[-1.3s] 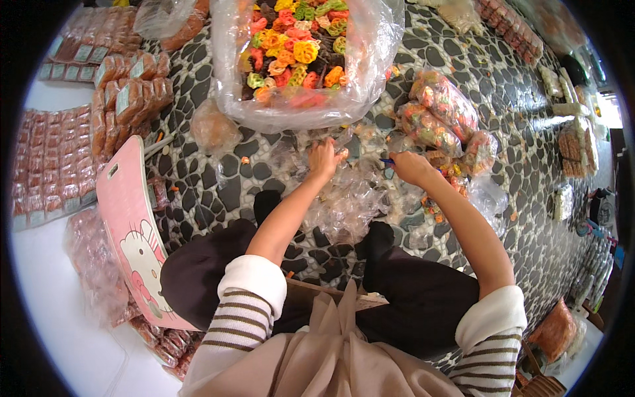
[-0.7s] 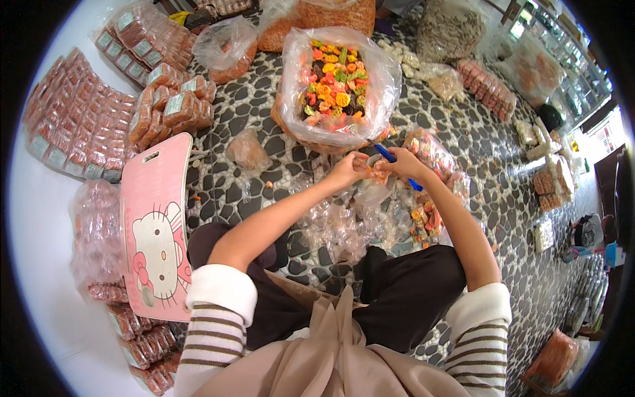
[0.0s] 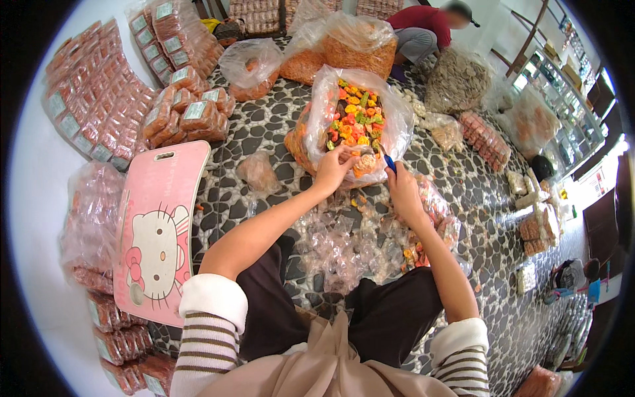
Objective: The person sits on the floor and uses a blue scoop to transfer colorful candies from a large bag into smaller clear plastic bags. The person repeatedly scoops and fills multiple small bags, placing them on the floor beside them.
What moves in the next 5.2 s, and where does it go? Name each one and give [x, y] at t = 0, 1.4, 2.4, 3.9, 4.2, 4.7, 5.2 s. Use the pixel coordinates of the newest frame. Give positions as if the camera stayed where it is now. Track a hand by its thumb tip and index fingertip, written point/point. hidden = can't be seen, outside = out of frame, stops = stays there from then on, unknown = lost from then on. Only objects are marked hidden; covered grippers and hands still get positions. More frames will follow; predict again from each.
blue utility knife: [391, 166] [383, 159] [374, 138] [371, 132] [377, 130] [371, 131] [371, 138]
small clear snack packet: [363, 164] [363, 161] [360, 147] [351, 134] [355, 133] [353, 131] [349, 135]
left hand: [362, 158]/[353, 155] [362, 156]/[354, 150] [356, 156]/[363, 145] [350, 134]/[342, 130] [354, 133]/[343, 128] [352, 130]/[344, 123] [346, 126]/[340, 123]
right hand: [386, 169]/[391, 167] [373, 159]/[380, 159] [372, 141]/[376, 142] [360, 132]/[365, 133] [362, 131]/[370, 132] [363, 128]/[372, 128] [358, 130]/[362, 136]

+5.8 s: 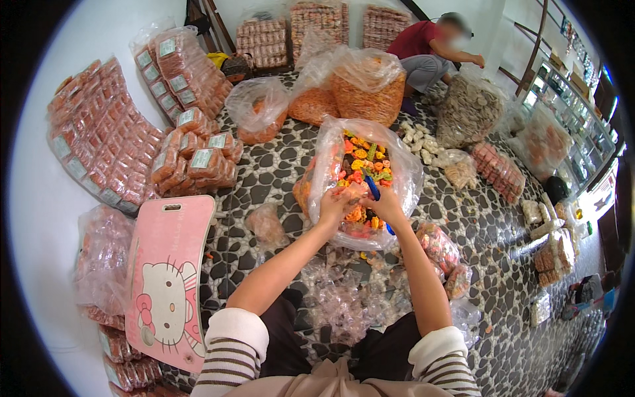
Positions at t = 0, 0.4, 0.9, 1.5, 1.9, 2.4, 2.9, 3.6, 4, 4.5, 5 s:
blue utility knife: [378, 200] [362, 196] [429, 240] [413, 273] [405, 289] [410, 281] [415, 242] [375, 237] [368, 223] [389, 227] [391, 220]
small clear snack packet: [355, 196] [346, 197] [378, 248] [355, 279] hidden hidden hidden hidden hidden hidden hidden
small clear snack packet: [370, 258] [370, 258] [370, 258] [370, 258] [372, 253] [380, 269] [392, 260] [352, 208] [350, 210] [361, 219] [364, 222]
left hand: [351, 193]/[346, 188] [348, 201]/[343, 193] [377, 248]/[378, 239] [350, 296]/[356, 289] [363, 266]/[372, 255] [377, 273]/[375, 263] [395, 251]/[390, 247] [351, 202]/[345, 197] [348, 194]/[343, 191] [359, 211]/[353, 205] [362, 227]/[369, 215]
right hand: [362, 200]/[370, 197] [354, 206]/[364, 202] [423, 245]/[428, 241] [413, 277]/[416, 267] [402, 291]/[404, 287] [405, 284]/[409, 279] [399, 246]/[404, 238] [368, 226]/[378, 227] [365, 228]/[375, 229] [372, 217]/[383, 213] [377, 219]/[382, 220]

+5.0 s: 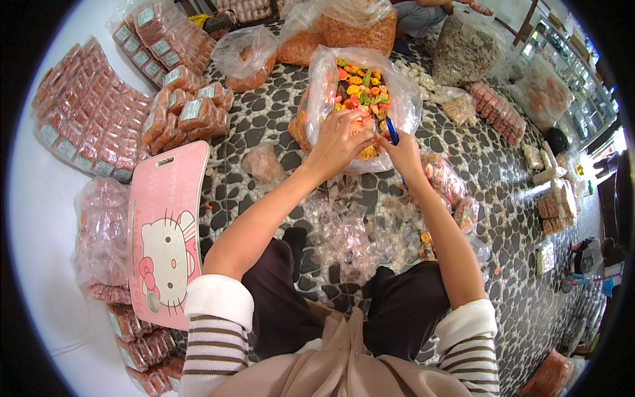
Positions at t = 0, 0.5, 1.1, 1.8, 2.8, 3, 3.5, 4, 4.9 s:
blue utility knife: [394, 139] [382, 134] [385, 128] [382, 129] [388, 127] [390, 120] [378, 113] [386, 123] [389, 121]
small clear snack packet: [366, 138] [362, 145] [351, 117] [345, 117] [352, 120] [358, 116] [357, 115] [355, 115] [357, 121]
left hand: [364, 145]/[370, 130] [364, 153]/[369, 139] [340, 110]/[338, 115] [337, 117]/[330, 108] [343, 113]/[336, 113] [347, 110]/[345, 111] [359, 118]/[354, 115] [351, 113]/[350, 113] [347, 112]/[354, 116]
right hand: [379, 138]/[384, 140] [374, 140]/[380, 140] [363, 115]/[364, 113] [359, 118]/[368, 113] [368, 117]/[371, 123] [368, 111]/[371, 116] [368, 114]/[375, 116] [367, 114]/[370, 113] [372, 110]/[368, 107]

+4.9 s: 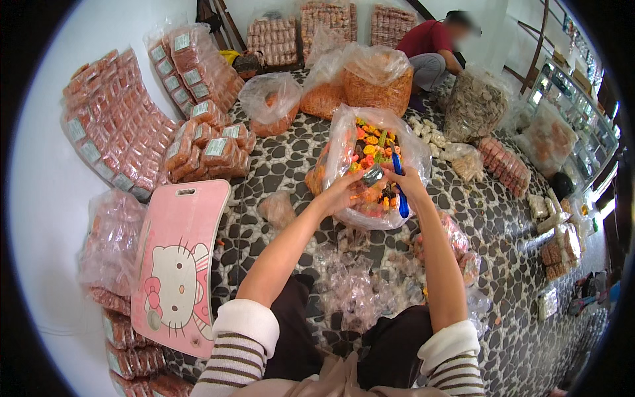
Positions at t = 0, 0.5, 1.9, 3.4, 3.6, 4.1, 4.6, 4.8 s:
blue utility knife: [400, 182] [390, 190] [390, 183] [473, 291] [443, 311] [446, 309] [431, 295] [447, 290]
small clear snack packet: [371, 181] [362, 181] [365, 180] [386, 262] hidden hidden hidden hidden
small clear snack packet: hidden hidden hidden hidden hidden hidden [418, 279] [432, 266]
left hand: [363, 172]/[369, 176] [357, 173]/[353, 171] [363, 175]/[357, 168] [384, 271]/[393, 254] [406, 291]/[421, 273] [420, 310]/[443, 292] [410, 283]/[422, 275] [427, 269]/[430, 259]
right hand: [385, 171]/[382, 168] [371, 182]/[376, 177] [371, 183]/[378, 174] [469, 277]/[468, 281] [440, 309]/[449, 304] [428, 313]/[453, 299] [422, 297]/[437, 286] [442, 291]/[448, 286]

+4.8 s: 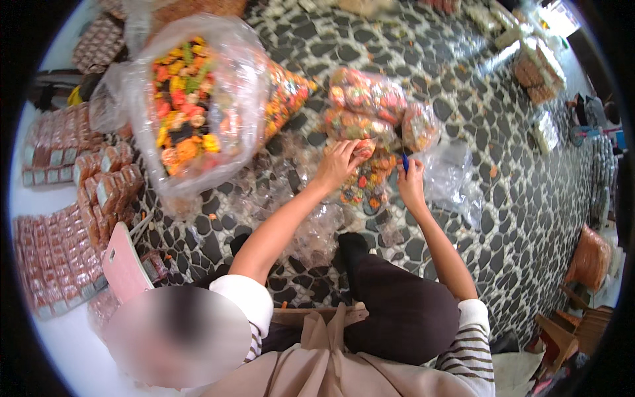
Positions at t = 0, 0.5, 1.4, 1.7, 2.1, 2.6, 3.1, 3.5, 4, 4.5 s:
blue utility knife: [406, 165] [290, 106] [208, 131] [196, 119] [200, 120] [213, 97] [221, 94] [217, 107] [226, 101] [234, 96]
small clear snack packet: [364, 149] [171, 95] [137, 138] [164, 127] [169, 130] [185, 121] [185, 115] [181, 122] [186, 122] [189, 108]
left hand: [360, 157]/[358, 141] [159, 106]/[169, 78] [128, 147]/[137, 130] [149, 138]/[160, 121] [169, 138]/[171, 124] [188, 127]/[188, 119] [168, 130]/[177, 116] [188, 139]/[168, 121] [179, 132]/[177, 132] [178, 123]/[178, 117]
right hand: [399, 169]/[405, 160] [255, 87]/[271, 70] [201, 135]/[210, 121] [185, 133]/[192, 106] [186, 141]/[194, 121] [206, 107]/[215, 96] [204, 100]/[210, 96] [184, 112]/[193, 104] [200, 118]/[206, 107] [202, 104]/[215, 97]

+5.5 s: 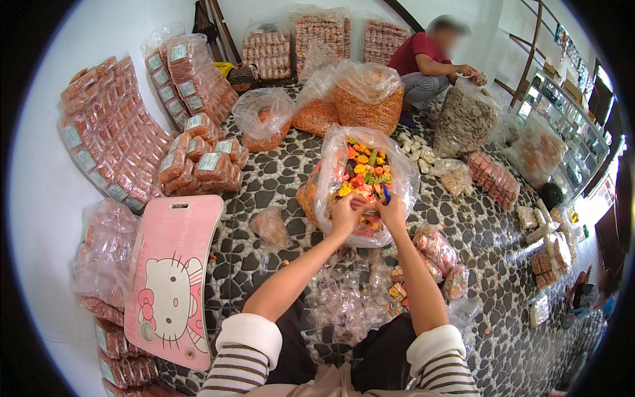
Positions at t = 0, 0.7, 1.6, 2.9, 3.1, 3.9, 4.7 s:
blue utility knife: [387, 197] [395, 214] [395, 216] [418, 301] [414, 297] [407, 232] [381, 222]
small clear snack packet: hidden hidden hidden [399, 277] [393, 280] [380, 205] [347, 204]
left hand: [366, 204]/[359, 199] [358, 194]/[355, 189] [359, 195]/[357, 187] [395, 282]/[397, 273] [393, 282]/[394, 272] [388, 205]/[381, 194] [340, 193]/[344, 194]
right hand: [375, 201]/[379, 203] [383, 197]/[384, 200] [387, 200]/[387, 202] [415, 298]/[416, 299] [412, 296]/[413, 298] [399, 222]/[406, 225] [365, 212]/[377, 210]

